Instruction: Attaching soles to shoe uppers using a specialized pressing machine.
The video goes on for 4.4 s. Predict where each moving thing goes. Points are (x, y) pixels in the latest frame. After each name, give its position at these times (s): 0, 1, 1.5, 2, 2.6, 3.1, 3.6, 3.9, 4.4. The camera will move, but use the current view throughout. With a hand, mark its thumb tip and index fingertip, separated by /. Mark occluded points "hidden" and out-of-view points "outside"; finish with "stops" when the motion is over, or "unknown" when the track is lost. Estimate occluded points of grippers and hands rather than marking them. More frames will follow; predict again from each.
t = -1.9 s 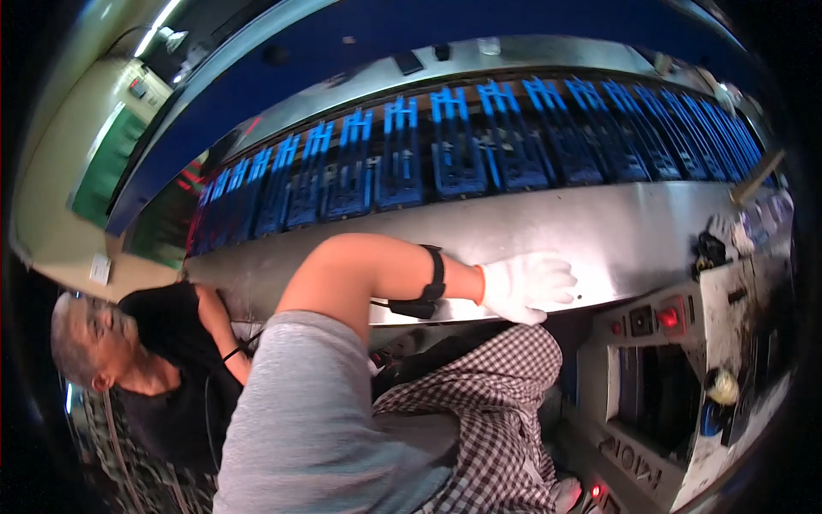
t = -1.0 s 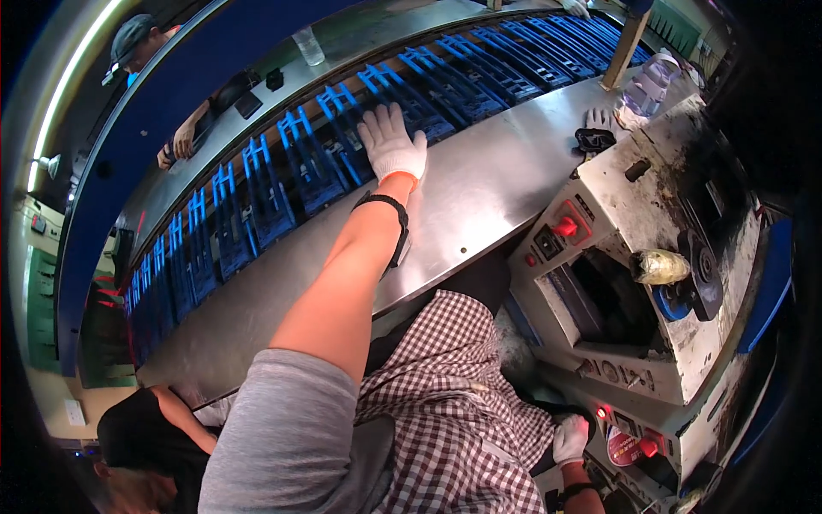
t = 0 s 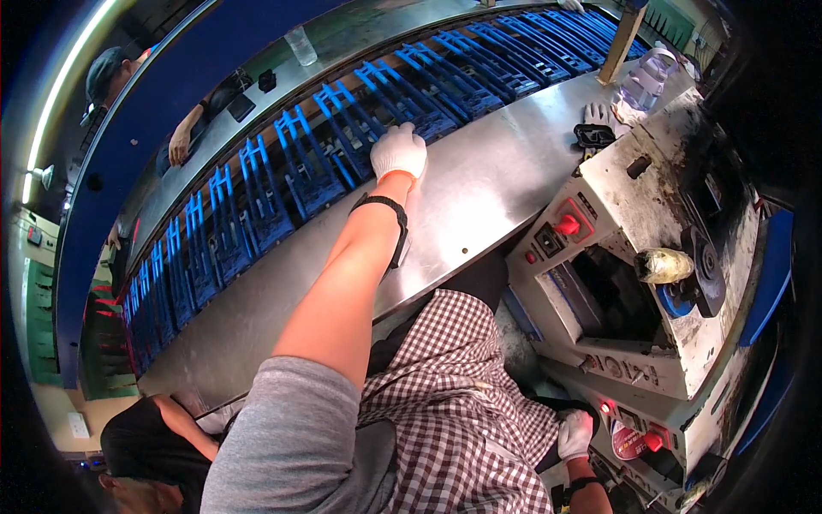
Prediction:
left hand: (412, 132)/(409, 133) (421, 137)/(413, 137) (424, 135)/(408, 130) (427, 134)/(411, 132) (428, 136)/(421, 137) (427, 136)/(421, 138) (423, 137)/(416, 137) (426, 137)/(420, 137) (418, 136)/(418, 137)
right hand: (562, 426)/(567, 424) (565, 426)/(571, 412) (577, 409)/(583, 406) (583, 399)/(587, 396) (577, 398)/(580, 397) (571, 397)/(575, 396) (568, 392)/(571, 393) (567, 393)/(570, 394) (564, 425)/(570, 425)

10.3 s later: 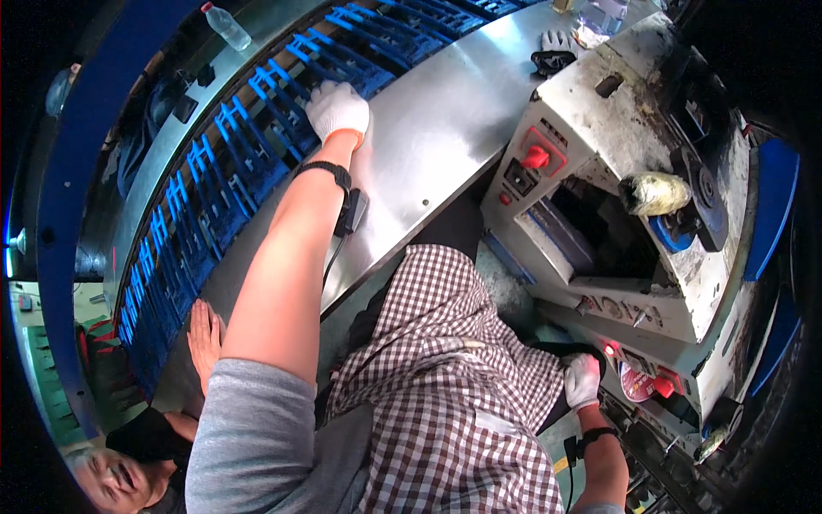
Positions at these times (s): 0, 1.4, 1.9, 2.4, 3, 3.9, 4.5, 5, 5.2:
left hand: (349, 94)/(345, 95) (286, 107)/(288, 92) (314, 138)/(298, 141) (317, 143)/(303, 142) (270, 196)/(260, 186) (254, 207)/(243, 200) (246, 210)/(237, 206) (240, 228)/(225, 226) (241, 230)/(224, 226)

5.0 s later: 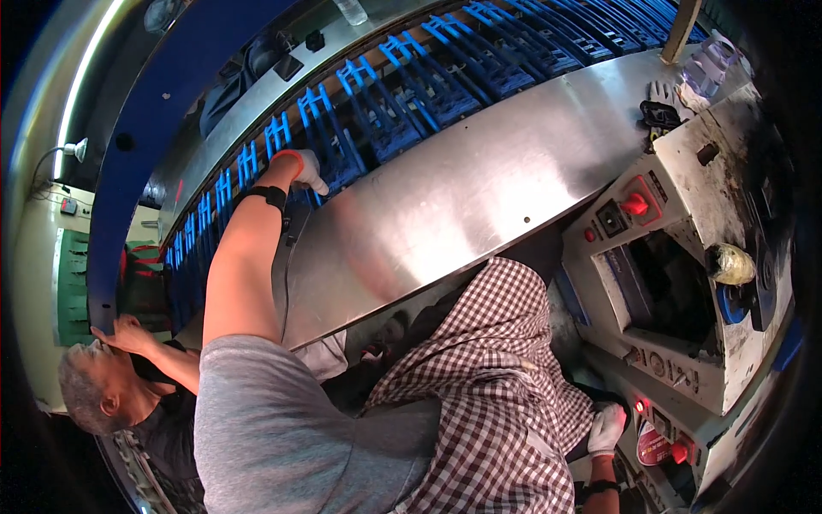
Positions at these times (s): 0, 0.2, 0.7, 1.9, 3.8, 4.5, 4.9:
left hand: (325, 193)/(309, 187) (325, 195)/(308, 187) (304, 209)/(292, 189) (347, 138)/(346, 156) (367, 145)/(433, 186) (477, 128)/(471, 145) (481, 133)/(468, 113)

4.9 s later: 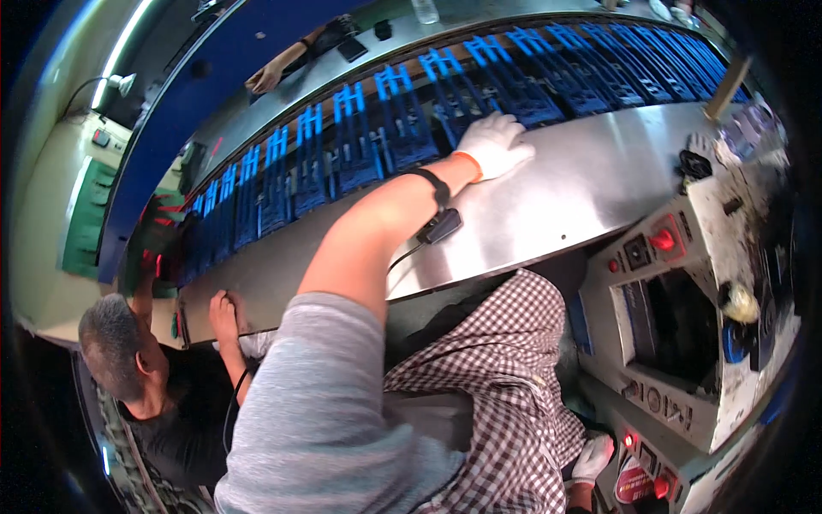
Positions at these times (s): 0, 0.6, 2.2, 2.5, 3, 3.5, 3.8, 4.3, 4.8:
left hand: (530, 150)/(521, 130) (538, 155)/(534, 133) (540, 150)/(538, 136) (524, 142)/(523, 117) (503, 126)/(497, 116) (550, 132)/(543, 125) (562, 124)/(554, 120) stops

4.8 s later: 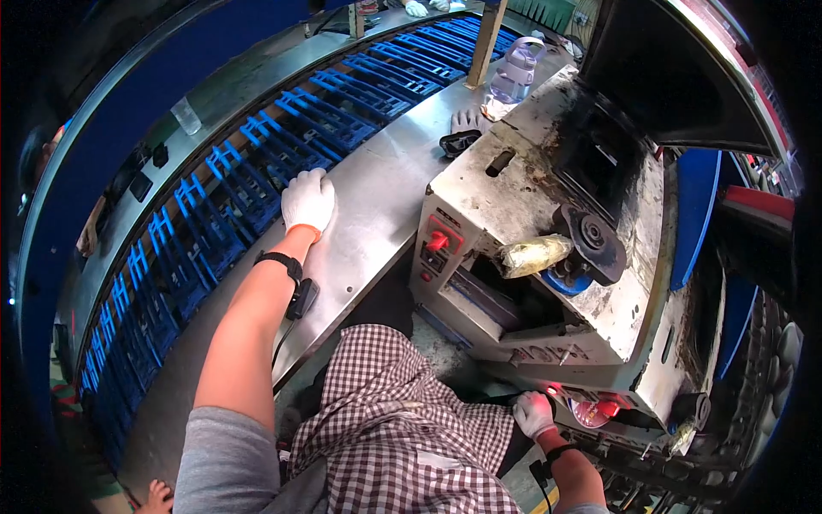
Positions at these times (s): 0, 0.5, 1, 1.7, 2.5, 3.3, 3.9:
left hand: (324, 179)/(323, 177) (324, 180)/(322, 177) (326, 180)/(324, 177) (342, 180)/(338, 181) (343, 179)/(336, 176) (338, 178)/(334, 176) (325, 179)/(310, 162)

